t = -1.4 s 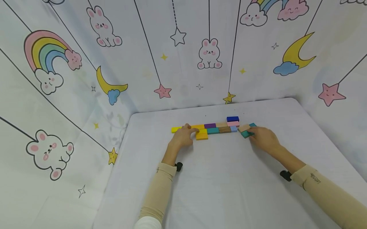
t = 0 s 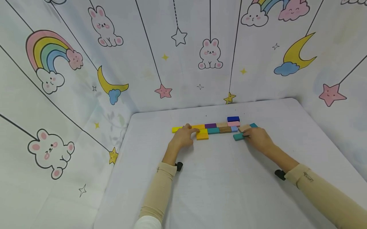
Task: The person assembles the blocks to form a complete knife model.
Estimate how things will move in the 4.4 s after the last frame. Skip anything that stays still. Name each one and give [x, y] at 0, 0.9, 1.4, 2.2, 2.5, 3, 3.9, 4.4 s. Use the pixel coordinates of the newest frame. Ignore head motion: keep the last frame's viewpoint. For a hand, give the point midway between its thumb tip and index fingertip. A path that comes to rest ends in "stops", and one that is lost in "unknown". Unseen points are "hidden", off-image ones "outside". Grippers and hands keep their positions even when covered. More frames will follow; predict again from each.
teal rectangular block: [239, 136] [232, 137] [228, 137] [222, 137] [220, 136] [218, 136] [214, 136] [214, 136]
right hand: [247, 136] [239, 138] [234, 138] [228, 137] [226, 137] [224, 137] [220, 137] [220, 136]

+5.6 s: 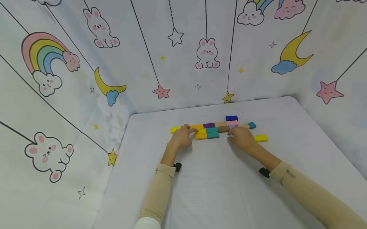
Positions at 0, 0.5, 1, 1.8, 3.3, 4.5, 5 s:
yellow rectangular block: [261, 138] hidden hidden [259, 138] [246, 138] [231, 137] [228, 136]
right hand: [230, 138] [242, 137] [251, 137] [265, 140] [253, 140] [237, 138] [234, 137]

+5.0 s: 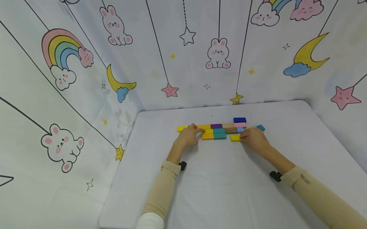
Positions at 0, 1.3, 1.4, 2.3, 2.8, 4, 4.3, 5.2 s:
natural wood rectangular block: [252, 127] [252, 127] [252, 127] [252, 127] [252, 127] [250, 131] [250, 131] [250, 137]
right hand: [243, 139] [239, 136] [239, 137] [244, 136] [253, 133] [256, 131] [256, 131] [256, 137]

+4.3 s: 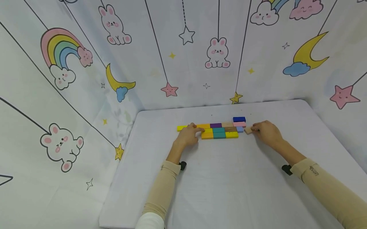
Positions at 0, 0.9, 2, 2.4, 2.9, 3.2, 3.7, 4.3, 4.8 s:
natural wood rectangular block: [249, 130] [249, 136] [244, 144] [240, 144] [235, 145] [230, 145] [226, 145] [223, 145] [219, 145]
right hand: [255, 130] [256, 137] [251, 145] [247, 146] [241, 147] [236, 147] [232, 147] [229, 147] [224, 146]

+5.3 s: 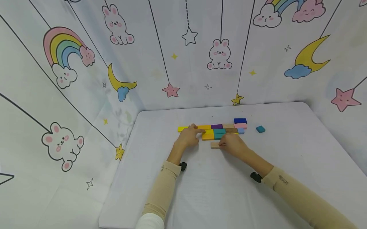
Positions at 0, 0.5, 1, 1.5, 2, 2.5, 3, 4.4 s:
natural wood rectangular block: [216, 145] [212, 144] [210, 143] stops
right hand: [221, 146] [217, 145] [214, 144] [213, 144] [211, 144] [212, 144] [212, 144] [237, 123]

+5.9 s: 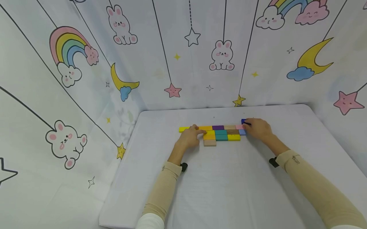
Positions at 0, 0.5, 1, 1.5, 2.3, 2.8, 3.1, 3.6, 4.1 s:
dark blue rectangular block: [245, 121] [250, 122] [251, 123] [253, 125] [255, 129] [255, 131] [254, 132] [252, 135] [248, 139]
right hand: [246, 123] [252, 124] [256, 126] [257, 128] [258, 133] [259, 135] [258, 137] [255, 139] [252, 142]

